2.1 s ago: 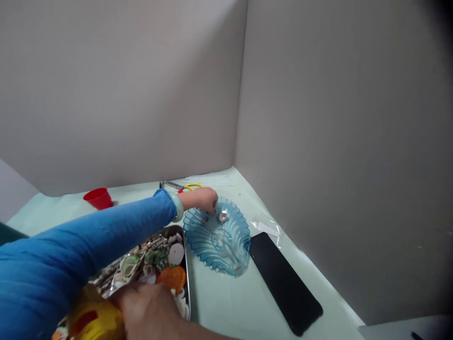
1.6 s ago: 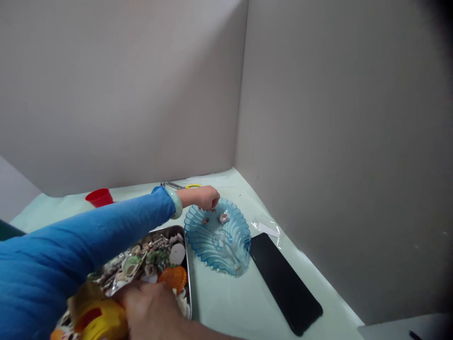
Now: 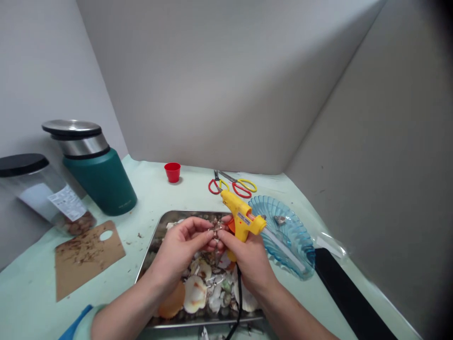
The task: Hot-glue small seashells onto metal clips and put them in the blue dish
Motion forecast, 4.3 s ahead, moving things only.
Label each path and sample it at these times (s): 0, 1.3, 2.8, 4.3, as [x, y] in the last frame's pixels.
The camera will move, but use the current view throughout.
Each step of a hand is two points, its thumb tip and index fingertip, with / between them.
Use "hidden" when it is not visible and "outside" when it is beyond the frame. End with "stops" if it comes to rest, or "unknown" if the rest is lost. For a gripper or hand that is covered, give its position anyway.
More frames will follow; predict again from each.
yellow hot glue gun: [242, 218] [246, 225] [230, 238] [229, 239]
metal clip with small brown shells: [216, 231] [218, 235] [192, 215] [193, 215]
left hand: [217, 232]/[211, 229] [217, 234]/[212, 238] [192, 214]/[189, 217] [192, 214]/[191, 215]
right hand: [219, 229]/[226, 220] [226, 232]/[226, 224] [215, 251]/[214, 248] [214, 252]/[214, 248]

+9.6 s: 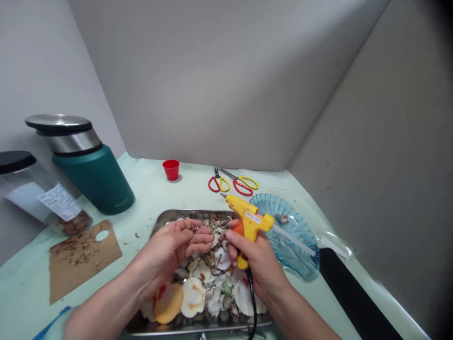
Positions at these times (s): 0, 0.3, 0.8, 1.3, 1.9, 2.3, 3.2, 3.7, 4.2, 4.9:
metal clip with small brown shells: [196, 230] [199, 230] [205, 229] [214, 233] [216, 235] [216, 237] [215, 239] [216, 239] [216, 235] [208, 234]
left hand: [199, 234]/[202, 225] [200, 229]/[204, 224] [204, 227]/[204, 227] [211, 235]/[209, 232] [214, 238]/[211, 232] [214, 239]/[213, 235] [217, 241]/[215, 239] [217, 240]/[215, 239] [212, 236]/[213, 234] [207, 234]/[207, 241]
right hand: [228, 230]/[231, 225] [230, 229]/[232, 225] [229, 229]/[232, 224] [228, 230]/[231, 225] [225, 234]/[230, 227] [224, 235]/[228, 227] [222, 236]/[227, 228] [222, 237]/[227, 228] [228, 234]/[230, 228] [225, 235]/[226, 230]

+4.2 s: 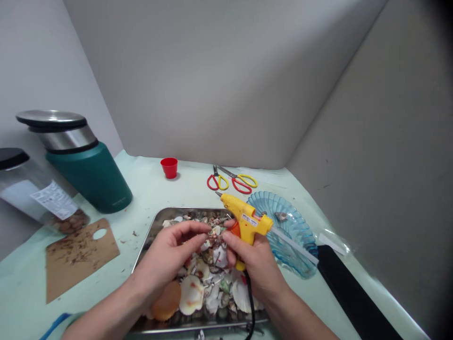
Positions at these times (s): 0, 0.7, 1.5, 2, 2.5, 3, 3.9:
yellow hot glue gun: [247, 219] [243, 221] [246, 222] [243, 224] [235, 224] stops
metal clip with small brown shells: [214, 233] [206, 232] [216, 220] [279, 204] [270, 208] [273, 216] [268, 209]
left hand: [210, 234]/[211, 232] [206, 232]/[205, 239] [215, 220]/[214, 220] [281, 198]/[283, 203] [272, 205]/[274, 210] [278, 219]/[277, 215] [274, 193]/[269, 194]
right hand: [226, 232]/[228, 226] [223, 233]/[224, 228] [230, 228]/[231, 224] [227, 235]/[228, 232] [218, 245]/[225, 228] [218, 243]/[222, 227] [219, 241]/[226, 231]

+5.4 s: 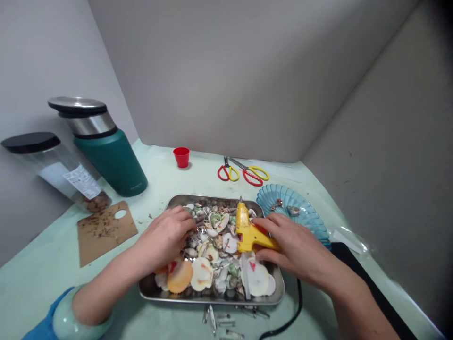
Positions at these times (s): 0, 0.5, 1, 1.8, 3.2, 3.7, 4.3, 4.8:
yellow hot glue gun: [249, 233] [248, 232] [249, 235] [254, 235] [248, 209] stops
small silver metal clip: hidden hidden hidden hidden [213, 235] [209, 229] [209, 233] [206, 225]
right hand: [261, 249]/[253, 227] [258, 240]/[250, 227] [256, 239]/[244, 223] [265, 229]/[255, 217] [220, 240]/[223, 248] [214, 235]/[217, 244] [218, 231]/[212, 233] [228, 223]/[231, 222]

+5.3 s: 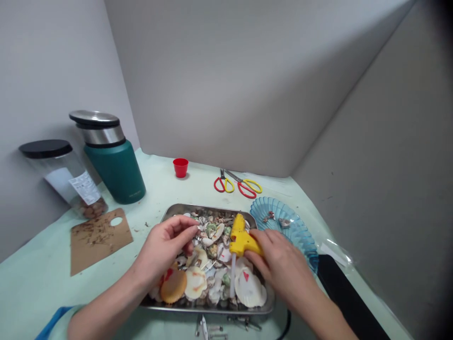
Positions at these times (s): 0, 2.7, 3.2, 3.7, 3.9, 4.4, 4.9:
yellow hot glue gun: [242, 240] [233, 244] stops
left hand: [199, 227]/[198, 228] [196, 225]/[194, 227] [196, 228]/[194, 228] [192, 231]/[195, 231] [191, 231]/[196, 230] [189, 233]/[197, 232] [187, 237]/[195, 233]
right hand: [252, 249]/[250, 236] [224, 261]/[218, 260] [223, 260]/[217, 261] unknown

